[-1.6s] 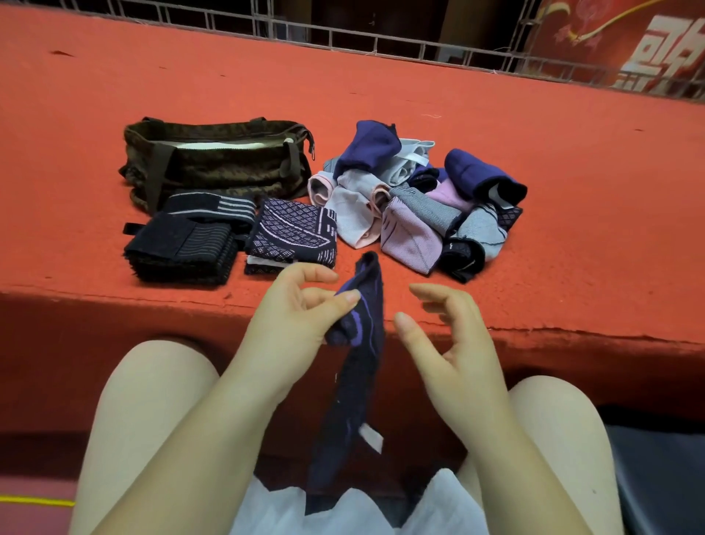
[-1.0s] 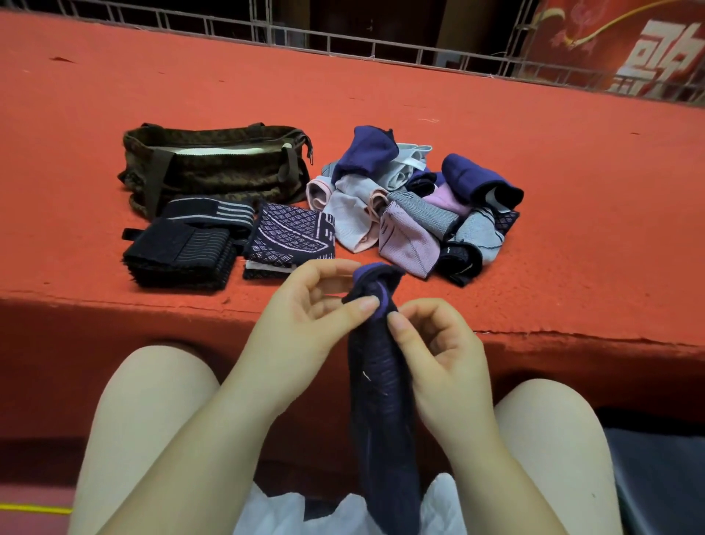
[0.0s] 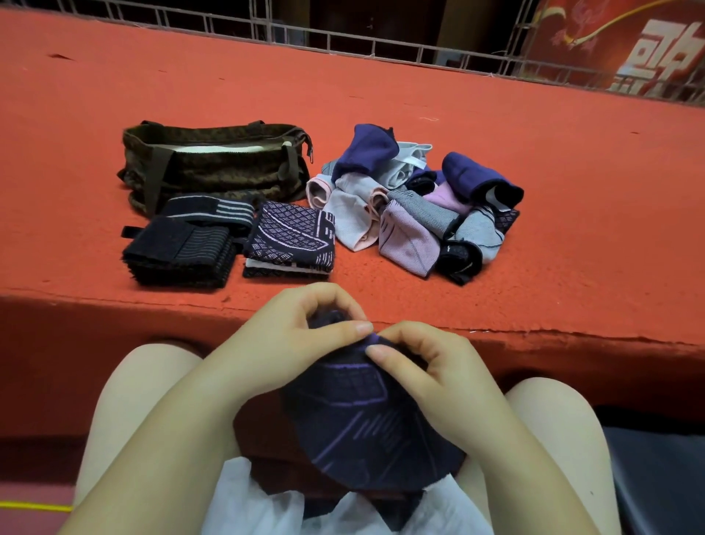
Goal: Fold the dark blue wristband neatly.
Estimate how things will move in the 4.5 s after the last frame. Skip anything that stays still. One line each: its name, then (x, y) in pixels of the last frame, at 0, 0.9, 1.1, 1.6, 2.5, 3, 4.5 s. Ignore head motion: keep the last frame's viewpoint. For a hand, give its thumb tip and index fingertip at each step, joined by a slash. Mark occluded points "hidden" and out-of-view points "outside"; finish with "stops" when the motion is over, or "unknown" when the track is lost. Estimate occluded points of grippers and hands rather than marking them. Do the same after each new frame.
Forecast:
dark blue wristband with purple lines: (363, 414) (337, 344) (360, 315) (424, 307) (434, 309) (445, 306) (366, 312)
left hand: (375, 328)/(371, 323) (310, 250)/(291, 267) (296, 234)/(278, 259) (393, 309)/(393, 285) (397, 301)/(381, 294) (434, 283)/(433, 269) (373, 268)/(377, 272)
right hand: (367, 347)/(364, 358) (402, 373)/(414, 379) (463, 306)/(465, 316) (455, 283)/(462, 257) (379, 326)/(369, 321) (447, 313)/(463, 289) (386, 312)/(400, 307)

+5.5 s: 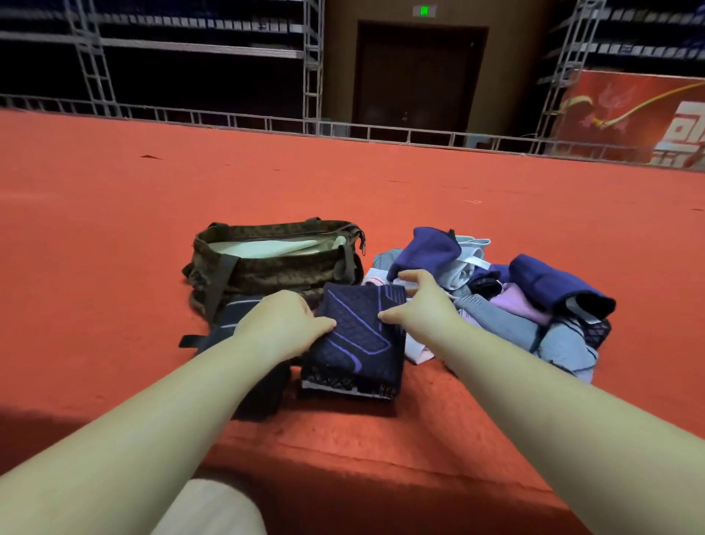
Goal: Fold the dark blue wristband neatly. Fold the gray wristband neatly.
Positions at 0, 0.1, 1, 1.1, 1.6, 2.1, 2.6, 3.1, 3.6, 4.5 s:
dark blue wristband with purple lines: (357, 333) (354, 337) (355, 347) (361, 348) (347, 338) stops
gray and black wristband with white lines: (498, 321) (498, 321) (498, 321) (498, 321) (502, 321) (525, 313) (489, 439) (447, 485) (458, 522) (467, 517)
left hand: (333, 318)/(305, 341) (328, 324)/(301, 346) (343, 344)/(340, 312) (352, 332)/(348, 311) (489, 313)/(490, 299) (521, 298)/(509, 289) (489, 412)/(484, 409) (421, 442)/(418, 438) (400, 433)/(435, 447) (404, 444)/(428, 447)
right hand: (377, 312)/(397, 274) (372, 318)/(389, 279) (366, 351)/(371, 320) (391, 344)/(391, 324) (509, 348)/(516, 329) (554, 301)/(547, 295) (507, 419)/(511, 399) (502, 494)/(494, 463) (482, 521)/(488, 500) (518, 464)/(518, 483)

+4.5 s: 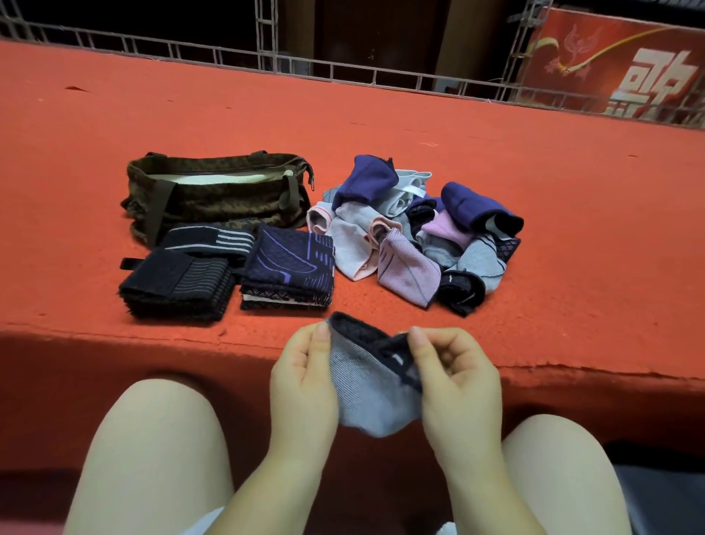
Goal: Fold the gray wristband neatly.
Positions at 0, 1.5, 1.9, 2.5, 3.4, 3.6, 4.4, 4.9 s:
gray and black wristband with white lines: (372, 375) (365, 373) (370, 346) (389, 331) (399, 340) (401, 339) (424, 341) (432, 333)
left hand: (321, 324)/(344, 328) (321, 308)/(329, 345) (244, 301)/(289, 305) (244, 257)/(281, 289) (379, 338)/(369, 333) (354, 345)/(352, 330) (352, 290)/(348, 294) (358, 298)/(356, 260)
right hand: (409, 329)/(407, 342) (421, 323)/(397, 325) (468, 312)/(440, 342) (515, 296)/(484, 309) (425, 363)/(420, 340) (447, 321)/(451, 320) (478, 294)/(487, 303) (495, 289)/(511, 282)

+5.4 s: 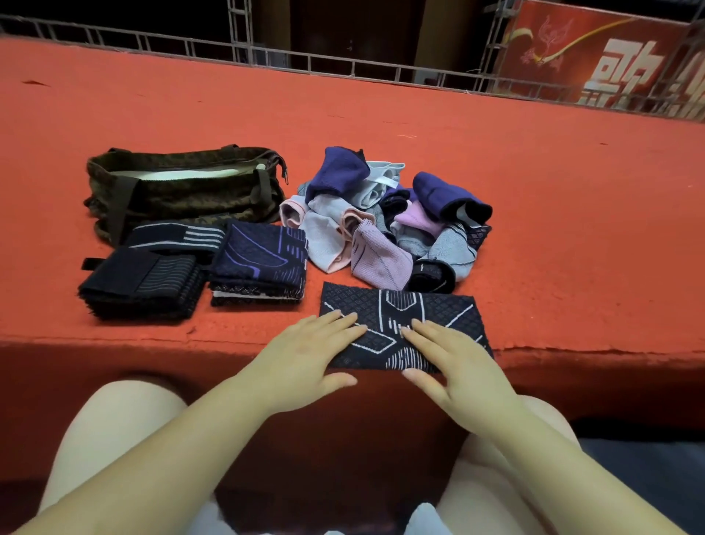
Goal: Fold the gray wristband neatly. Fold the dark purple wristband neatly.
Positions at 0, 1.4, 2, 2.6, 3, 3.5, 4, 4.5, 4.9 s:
gray and black wristband with white lines: (401, 327) (443, 354) (419, 344) (299, 287) (261, 241) (254, 233) (254, 248) (257, 254) (251, 245)
left hand: (360, 375)/(366, 320) (426, 324)/(406, 314) (417, 318)/(410, 316) (293, 244)/(307, 247) (252, 219)/(260, 215) (247, 222)/(228, 213) (256, 253)/(249, 221) (257, 254)/(253, 225) (279, 198)/(275, 202)
right hand: (402, 366)/(404, 334) (457, 346)/(477, 316) (433, 338)/(443, 346) (330, 287)/(322, 281) (306, 225)/(300, 226) (275, 224)/(298, 193) (268, 253)/(276, 221) (268, 254)/(280, 228) (328, 196)/(332, 179)

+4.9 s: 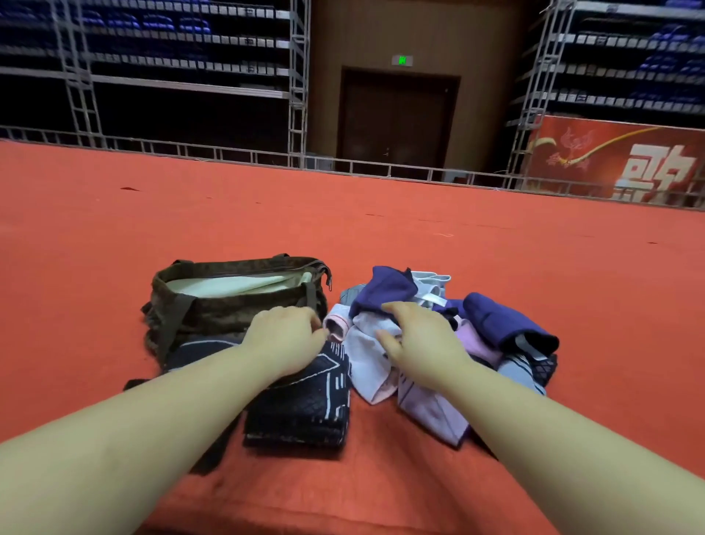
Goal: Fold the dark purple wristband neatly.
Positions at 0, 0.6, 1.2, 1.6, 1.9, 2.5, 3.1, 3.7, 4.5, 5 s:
dark purple wristband with white tag: (384, 288) (391, 290) (393, 348) (399, 513) outside (397, 520) outside outside (439, 516) (432, 474)
left hand: (327, 324)/(321, 325) (391, 286)/(380, 282) (382, 336)/(383, 341) (375, 497)/(381, 481) (389, 512)/(394, 494) (308, 464)/(329, 461) (319, 466)/(345, 476) (348, 466)/(374, 485) (406, 450)/(410, 455) (305, 416)/(340, 420)
right hand: (378, 326)/(382, 304) (401, 274)/(412, 259) (409, 314)/(426, 293) (420, 486)/(430, 499) (397, 518)/(409, 525) (506, 483)/(498, 496) (450, 488)/(435, 499) (404, 525)/(407, 495) (492, 472)/(468, 490) unknown

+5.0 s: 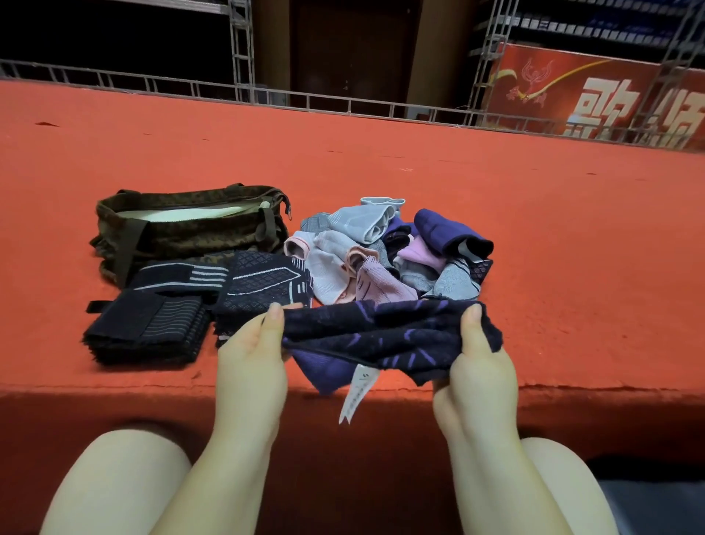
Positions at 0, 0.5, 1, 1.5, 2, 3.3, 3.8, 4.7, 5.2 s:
dark purple wristband with white tag: (380, 340) (378, 351) (383, 394) (385, 386) (338, 402) (370, 377) (361, 394) (383, 391) (405, 384)
left hand: (269, 302)/(300, 301) (291, 310)/(311, 324) (394, 391)/(395, 341) (316, 368)/(314, 360) (328, 336)/(343, 349) (349, 387)/(342, 370) (300, 361)/(311, 349) (276, 346)/(279, 347) (320, 318)/(291, 362)

